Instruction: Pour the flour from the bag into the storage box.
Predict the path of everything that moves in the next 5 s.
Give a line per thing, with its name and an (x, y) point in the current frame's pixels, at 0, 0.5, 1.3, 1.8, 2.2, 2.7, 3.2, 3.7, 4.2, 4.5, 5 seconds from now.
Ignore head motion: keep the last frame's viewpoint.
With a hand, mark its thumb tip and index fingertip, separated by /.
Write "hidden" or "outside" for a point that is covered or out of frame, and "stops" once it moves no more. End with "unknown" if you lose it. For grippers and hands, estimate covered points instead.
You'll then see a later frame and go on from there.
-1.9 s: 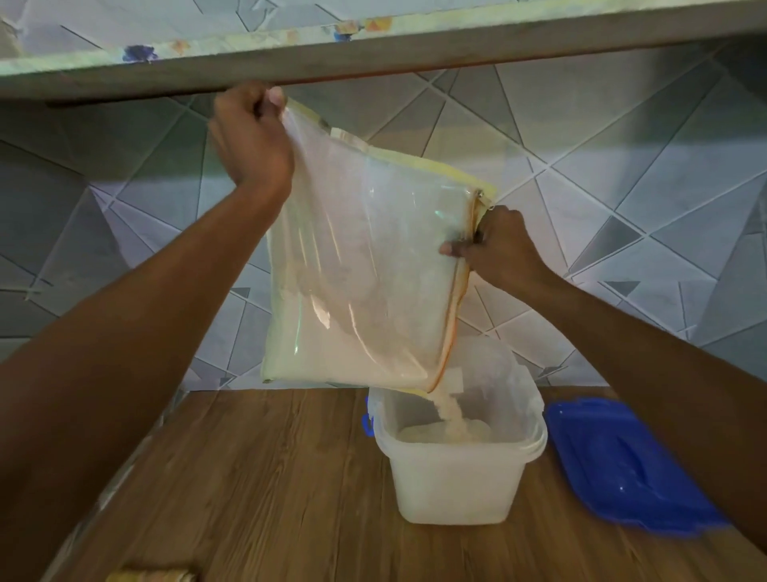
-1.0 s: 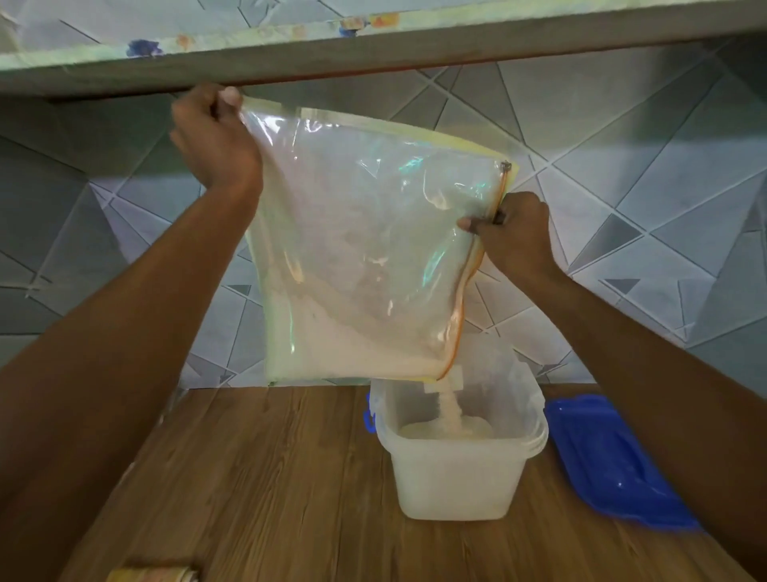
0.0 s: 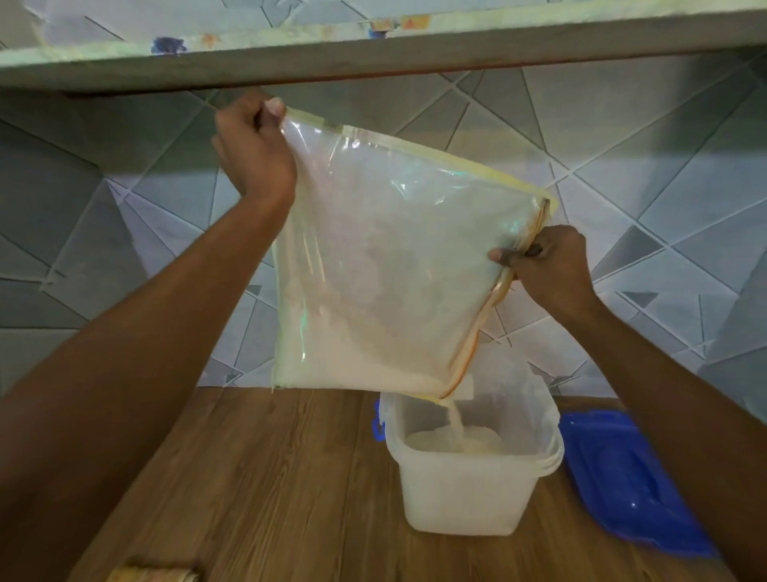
clear zippered flour bag: (393, 258) (408, 268) (388, 287) (387, 289) (404, 286) (432, 286) (450, 292) (457, 292) (466, 287) (474, 284) (479, 297)
left hand: (272, 103)/(283, 117) (298, 106)/(308, 122) (288, 121)/(305, 135) (283, 372)/(295, 377) (276, 381)/(289, 386) (283, 344)/(287, 346) (296, 342)/(303, 346) (296, 330)/(301, 337) (297, 307)/(301, 314) (304, 296)/(308, 302) (312, 264)/(312, 274)
right hand: (485, 254)/(513, 270) (502, 216)/(560, 183) (334, 176)/(346, 154) (329, 162)/(338, 146) (361, 157)/(372, 158) (423, 156)/(439, 168) (445, 161)/(460, 171) (471, 168)/(506, 188) (499, 161)/(516, 187) (521, 161)/(534, 185) (549, 178)/(558, 200)

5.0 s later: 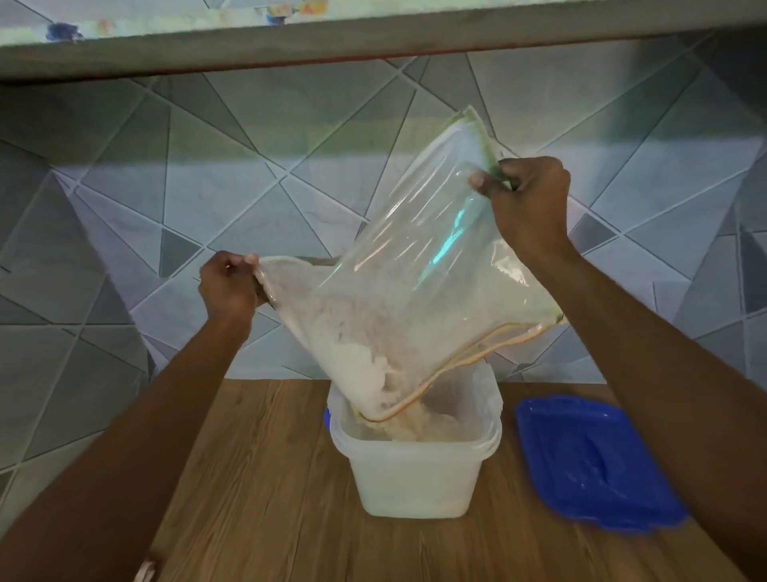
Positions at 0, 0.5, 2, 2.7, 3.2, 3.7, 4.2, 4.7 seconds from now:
clear zippered flour bag: (413, 288) (426, 306) (442, 278) (431, 282) (425, 280) (420, 307) (405, 292) (403, 287)
left hand: (252, 257)/(250, 266) (269, 259)/(267, 270) (276, 199)/(267, 209) (252, 187)/(259, 202) (259, 180)/(266, 194) (308, 190)/(256, 157) (352, 246)/(308, 211) (348, 275)/(305, 228)
right hand: (472, 168)/(485, 189) (491, 207)/(504, 219) (532, 225)/(546, 236) (523, 229)/(536, 221) (520, 221)/(534, 224) (493, 234)/(497, 239) (478, 221)/(482, 219) (471, 216)/(477, 212)

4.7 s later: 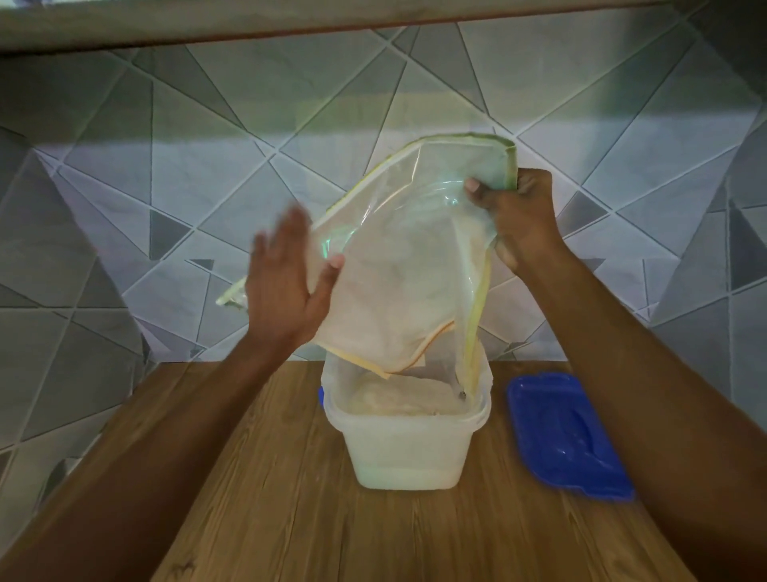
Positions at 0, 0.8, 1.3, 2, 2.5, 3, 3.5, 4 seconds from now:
clear zippered flour bag: (393, 264) (381, 259) (380, 258) (371, 261) (378, 263) stops
left hand: (337, 251)/(294, 205) (325, 261)/(281, 217) (329, 269)/(292, 222) (323, 286)/(281, 238) (326, 294)/(287, 244) (327, 295)/(293, 251) (332, 311)/(310, 264) (346, 265)/(304, 209)
right hand: (461, 191)/(467, 187) (450, 187)/(460, 181) (447, 187)/(453, 184) (439, 185)/(449, 176) (439, 188)/(442, 178) (432, 187)/(435, 179) (432, 190)/(435, 177) (425, 185)/(428, 173)

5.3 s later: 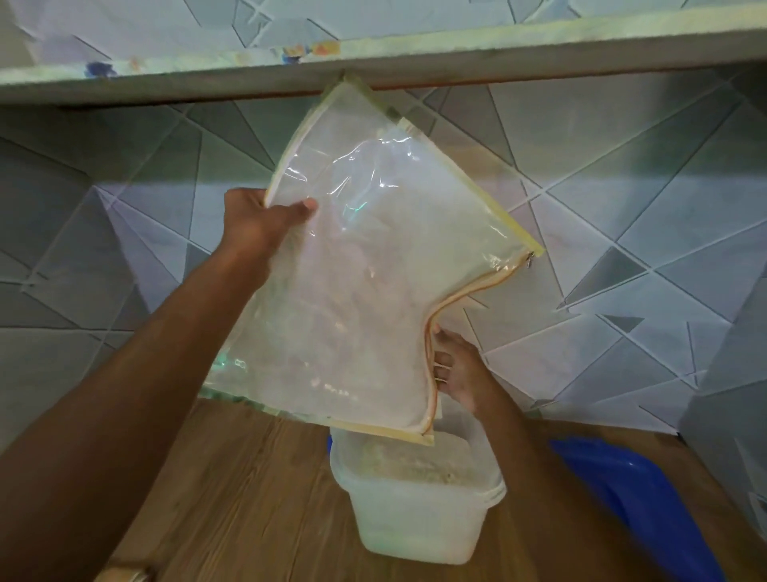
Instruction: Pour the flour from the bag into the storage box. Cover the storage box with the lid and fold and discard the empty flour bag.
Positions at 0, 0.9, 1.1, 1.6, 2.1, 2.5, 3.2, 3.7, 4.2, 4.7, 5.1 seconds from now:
clear zippered flour bag: (360, 270) (187, 408) (194, 437) (236, 471) (219, 479) stops
blue plastic lid: (641, 504) (641, 504) (641, 504) (641, 504) (641, 504) (641, 504) (641, 504) (610, 506) (500, 342) (406, 347) (415, 414)
left hand: (319, 204)/(300, 218) (90, 423)/(96, 429) (110, 482)/(112, 484) (162, 545)/(153, 536) (160, 515)/(142, 533) (225, 461)/(229, 456) (356, 443)/(343, 420) (349, 449)/(352, 428) (361, 428)/(344, 401) (328, 341)/(334, 346) (365, 393)/(341, 418)
right hand: (426, 331)/(425, 336) (266, 360)/(276, 337) (257, 372)/(262, 347) (275, 400)/(273, 385) (251, 408)/(257, 400) (261, 399)/(271, 392) (593, 506)/(592, 502) outside (586, 409)/(580, 390) (502, 349)/(496, 334) (467, 368)/(480, 387)

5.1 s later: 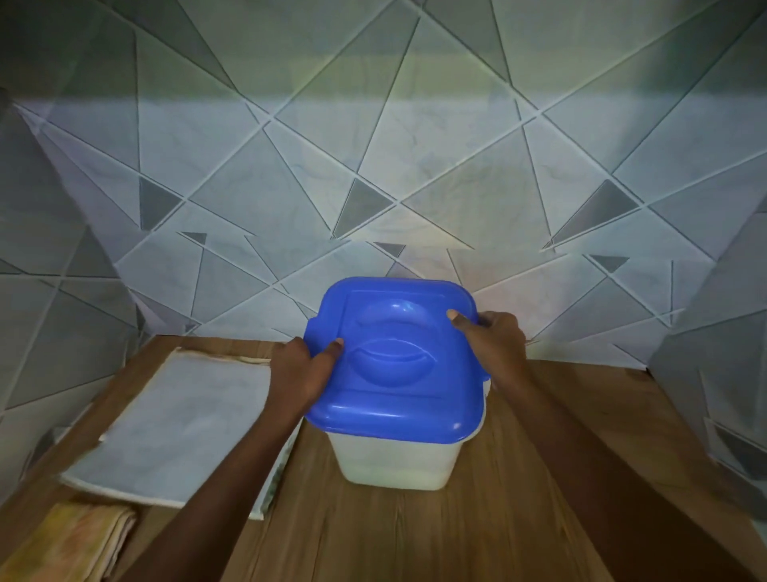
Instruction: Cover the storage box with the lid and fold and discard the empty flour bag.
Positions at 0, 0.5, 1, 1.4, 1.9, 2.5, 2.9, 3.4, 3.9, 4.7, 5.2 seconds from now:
translucent storage box: (395, 454) (395, 454) (395, 454) (395, 454) (395, 454) (395, 454) (395, 454) (406, 440) (422, 399) (438, 389) (438, 389)
blue plastic lid: (395, 356) (398, 368) (398, 368) (396, 369) (395, 367) (396, 367) (397, 365) (408, 353) (424, 320) (437, 318) (437, 318)
left hand: (340, 336)/(317, 361) (346, 334)/(324, 355) (346, 337)/(334, 352) (344, 335)/(329, 347) (354, 344)/(340, 355) (347, 337)/(316, 363) (348, 338)/(331, 346) (359, 348)/(331, 328) (381, 313)/(356, 301) (298, 402)/(302, 394) (154, 427)/(149, 413)
right hand: (447, 308)/(459, 328) (450, 316)/(482, 318) (447, 318)/(477, 344) (448, 325)/(468, 315) (446, 327)/(463, 308) (447, 326)/(463, 308) (446, 327)/(465, 307) (459, 339)/(493, 325) (472, 306)/(500, 297) (386, 419)/(413, 395) (280, 433)/(288, 423)

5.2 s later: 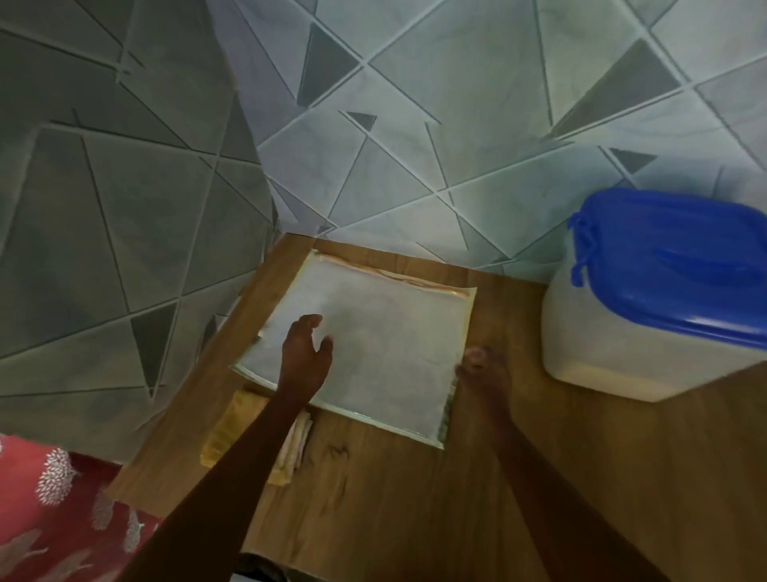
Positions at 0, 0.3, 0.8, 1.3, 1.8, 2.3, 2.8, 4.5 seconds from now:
clear zippered flour bag: (366, 346) (365, 343) (364, 338) (392, 370) (433, 407) (439, 408) (450, 393) (418, 573)
left hand: (328, 339)/(320, 323) (290, 319)/(273, 304) (291, 301)/(286, 301) (355, 297)/(356, 298) (463, 376)/(445, 380) (395, 379)/(401, 372) (395, 385)/(397, 365) outside
right hand: (457, 367)/(462, 356) (448, 348)/(463, 340) (458, 342)/(460, 335) (472, 359)/(476, 349) (487, 389)/(488, 378) (484, 388)/(490, 374) (486, 390)/(497, 355) (465, 561)/(450, 533)

